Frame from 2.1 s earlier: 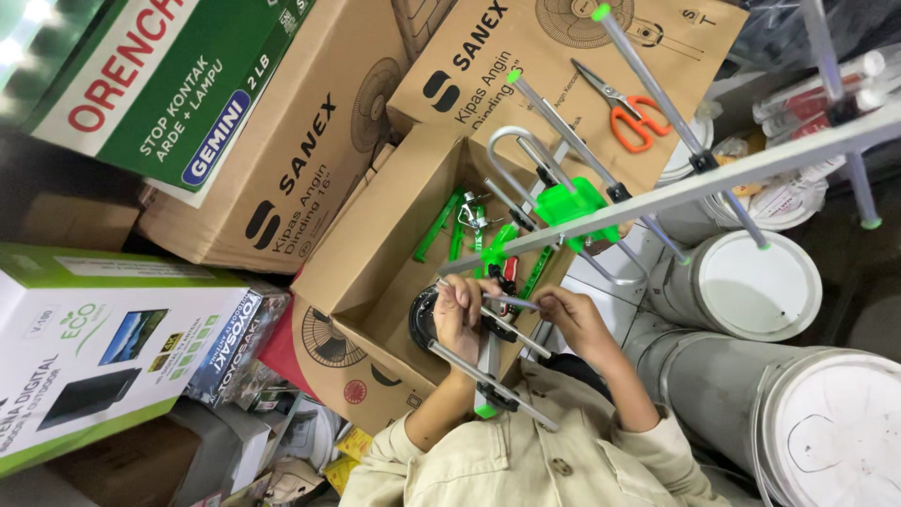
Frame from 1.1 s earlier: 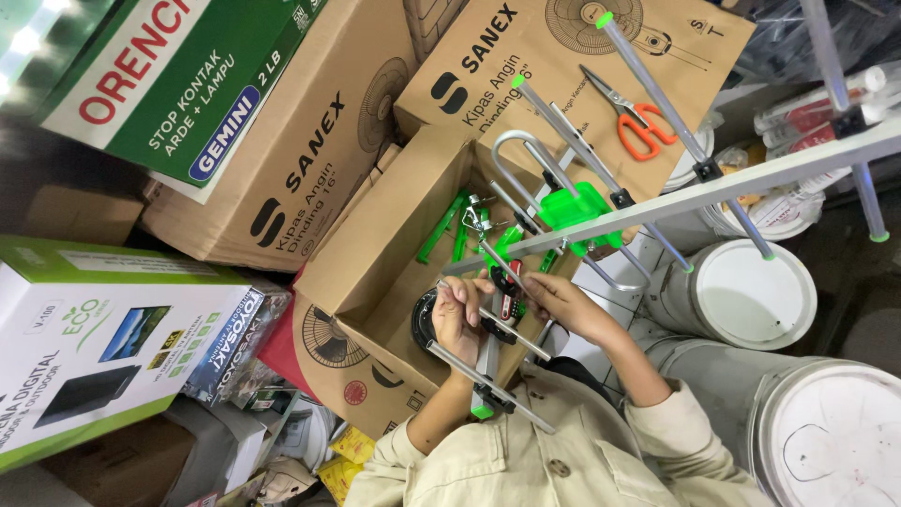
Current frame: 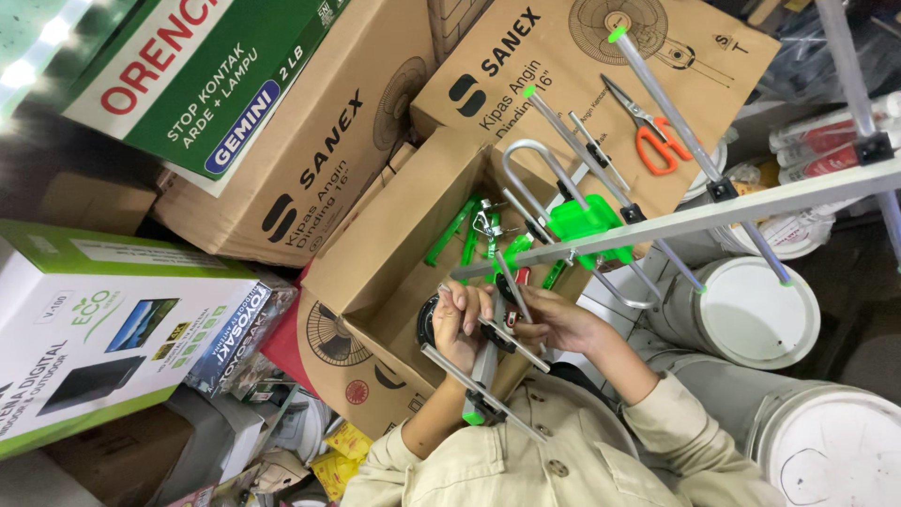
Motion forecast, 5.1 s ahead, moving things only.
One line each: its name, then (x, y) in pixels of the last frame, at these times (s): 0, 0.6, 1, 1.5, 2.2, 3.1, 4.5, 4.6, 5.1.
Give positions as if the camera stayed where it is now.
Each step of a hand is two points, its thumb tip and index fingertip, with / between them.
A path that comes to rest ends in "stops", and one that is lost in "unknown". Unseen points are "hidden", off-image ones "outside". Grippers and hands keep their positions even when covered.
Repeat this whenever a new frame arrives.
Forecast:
silver TV antenna with green junction box: (587, 225) (583, 228) (590, 230) (576, 215) (565, 220) (567, 236) (549, 236) stops
short aluminium rod with black clip: (514, 287) (518, 280) (512, 298) (518, 290) (510, 291) (516, 305) (523, 320) (524, 320) (522, 311)
left hand: (441, 291)/(463, 306) (430, 289)/(454, 302) (443, 294)/(464, 305) (418, 282)/(442, 296) (410, 290)/(440, 299) (512, 269)/(491, 281) (513, 302)/(494, 327) (515, 303)/(494, 326) (517, 290)/(483, 315)
right hand: (523, 290)/(495, 293) (532, 273)/(500, 301) (528, 289)/(502, 297) (519, 279)/(502, 286) (512, 277)/(504, 291) (508, 288)/(500, 287) (514, 328)/(503, 307) (517, 330)/(509, 307) (513, 315)/(507, 302)

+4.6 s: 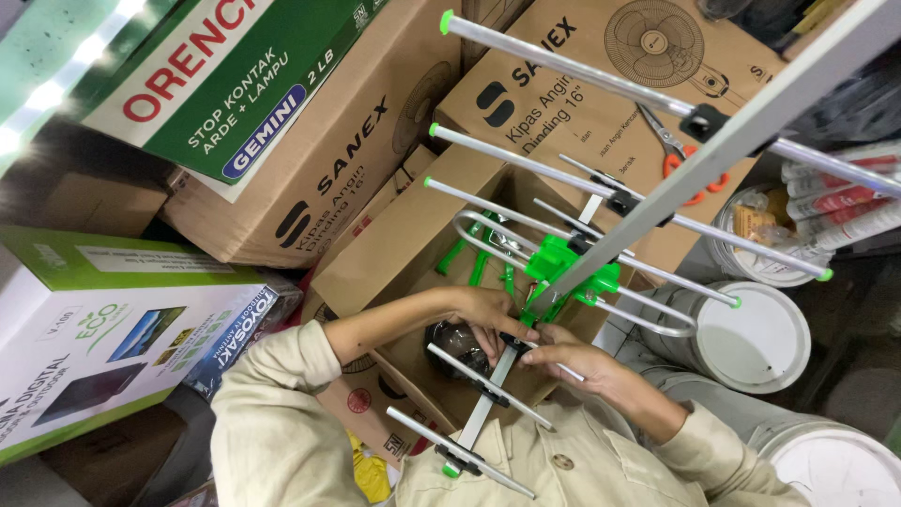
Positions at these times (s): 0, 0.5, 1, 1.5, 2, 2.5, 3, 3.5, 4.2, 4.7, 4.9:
silver TV antenna with green junction box: (572, 268) (571, 263) (573, 262) (603, 271) (585, 205) (605, 212) (581, 216) (593, 215) (592, 217) (606, 223) (604, 217)
short aluminium rod with black clip: (536, 349) (536, 341) (521, 324) (536, 321) (550, 303) (580, 310) (561, 328) (548, 306) stops
left hand: (532, 337)/(506, 354) (534, 323)/(495, 341) (535, 311)/(513, 274) (571, 305)/(589, 247) (570, 247)/(574, 237) (595, 254)/(582, 263) (576, 251)/(575, 249) (585, 250)/(585, 251) (582, 252)/(586, 252) (500, 271)/(508, 244) (517, 318)/(532, 278)
right hand: (528, 357)/(518, 330) (526, 344)/(518, 327) (528, 334)/(534, 333) (537, 330)/(529, 327) (559, 316)/(551, 323) (607, 337)/(599, 321) (575, 351)/(571, 323) (570, 335)/(569, 304) (560, 333)/(563, 300) (565, 332)/(570, 308) (566, 329)/(570, 304)

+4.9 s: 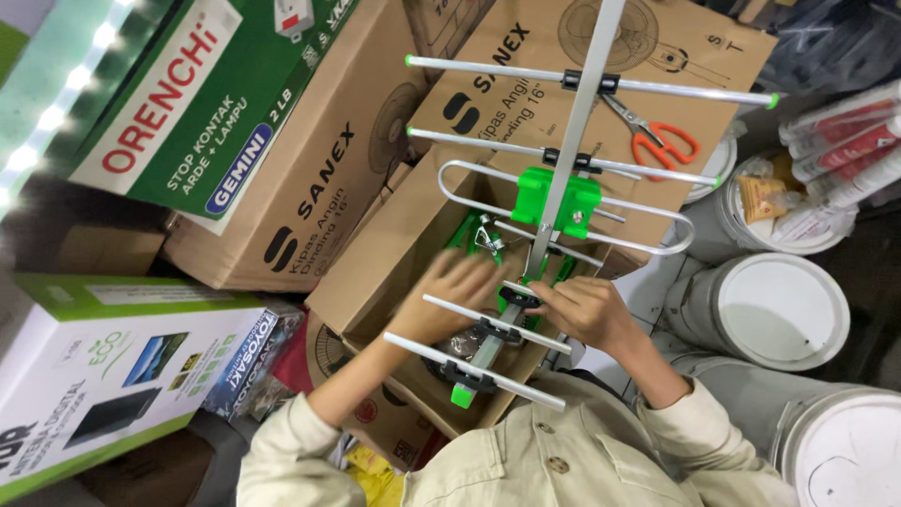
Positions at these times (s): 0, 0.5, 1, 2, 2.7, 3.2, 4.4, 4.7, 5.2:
left hand: (488, 306)/(494, 265) (500, 301)/(501, 278) (513, 303)/(500, 282) (517, 312)/(501, 275) (519, 308)/(500, 290) (531, 333)/(530, 252) (509, 320)/(520, 304) stops
right hand: (538, 313)/(535, 287) (537, 306)/(553, 293) (541, 304)/(557, 303) (546, 310)/(536, 277) (548, 315)/(546, 279) (540, 313)/(542, 279) (564, 302)/(559, 295) (567, 303)/(559, 282) (568, 336)/(571, 316)

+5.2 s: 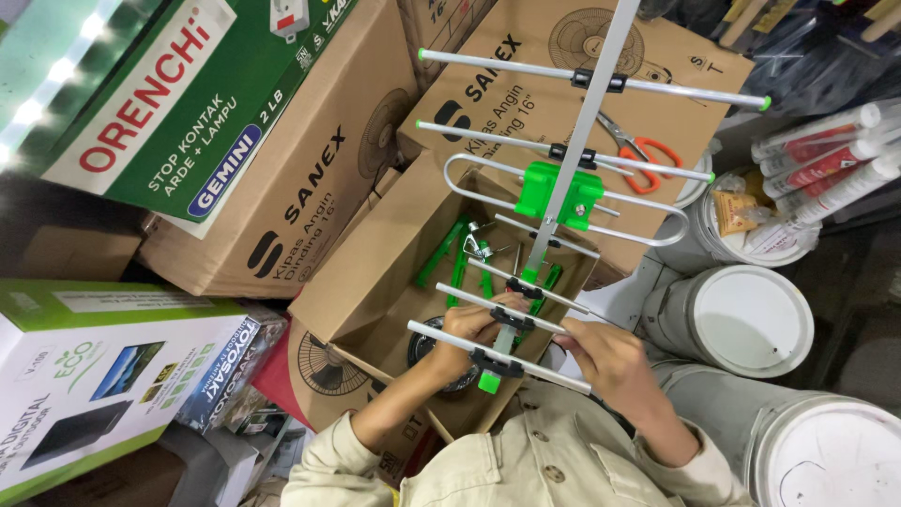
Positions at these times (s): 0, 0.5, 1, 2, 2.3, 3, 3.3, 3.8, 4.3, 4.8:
green plastic end bracket: (543, 292) (543, 292) (543, 292) (543, 292) (543, 292) (543, 292) (543, 292) (523, 313) (611, 290) (737, 450)
left hand: (509, 325)/(519, 310) (505, 336)/(515, 320) (504, 331)/(516, 317) (504, 326)/(513, 312) (504, 328)/(515, 312) (505, 327)/(507, 307) (495, 323)/(501, 303) (502, 334)/(507, 296) (496, 318)/(499, 290) (500, 317)/(502, 290)
right hand: (564, 344)/(566, 324) (602, 330)/(599, 309) (557, 302)/(554, 312) (557, 306)/(570, 307) (558, 302)/(566, 312) (580, 317)/(573, 300) (555, 301)/(549, 295) (544, 304)/(535, 280) (579, 296)/(562, 286) (634, 323)/(622, 298)

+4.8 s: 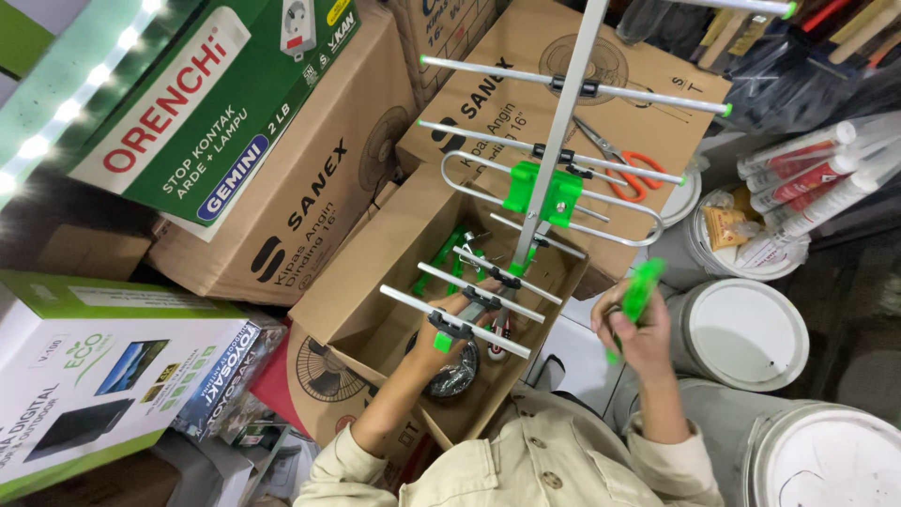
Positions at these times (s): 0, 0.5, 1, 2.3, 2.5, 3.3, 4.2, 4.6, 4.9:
short aluminium rod with black clip: (507, 276) (506, 278) (511, 278) (513, 279) (513, 279) (517, 272) (525, 275) stops
green plastic end bracket: (633, 304) (638, 337) (629, 337) (606, 366) (609, 359) (608, 350) (611, 329) (584, 326) (579, 328)
left hand: (493, 315)/(495, 288) (491, 315)/(495, 286) (493, 317)/(497, 286) (495, 320)/(503, 285) (496, 324)/(505, 288) (503, 306)/(513, 271) (508, 305)/(520, 271) (511, 310)/(519, 272) (512, 313)/(521, 275)
right hand: (623, 321)/(612, 299) (627, 332)/(631, 313) (614, 334)/(621, 315) (596, 372)/(605, 358) (597, 367)/(605, 350) (601, 365)/(609, 344) (604, 341)/(606, 322) (572, 324)/(578, 318) (573, 346)/(593, 322)

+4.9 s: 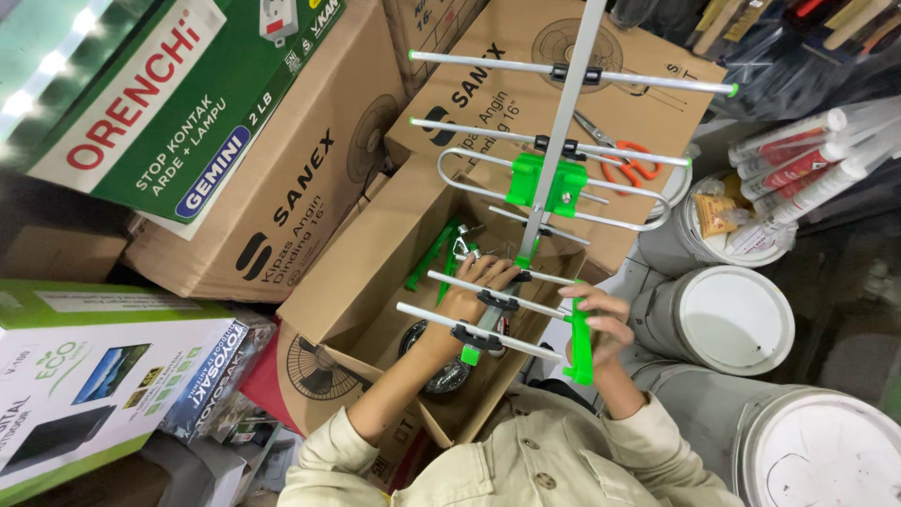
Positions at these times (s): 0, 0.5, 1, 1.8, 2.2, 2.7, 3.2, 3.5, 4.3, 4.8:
right hand: (569, 343)/(589, 319) (572, 332)/(592, 326) (570, 330)/(588, 322) (569, 332)/(572, 315) (567, 331)/(579, 320) (558, 335)/(571, 322) (548, 363)/(562, 325) (546, 386)/(569, 357) (549, 381)/(562, 360) (542, 366)/(564, 363)

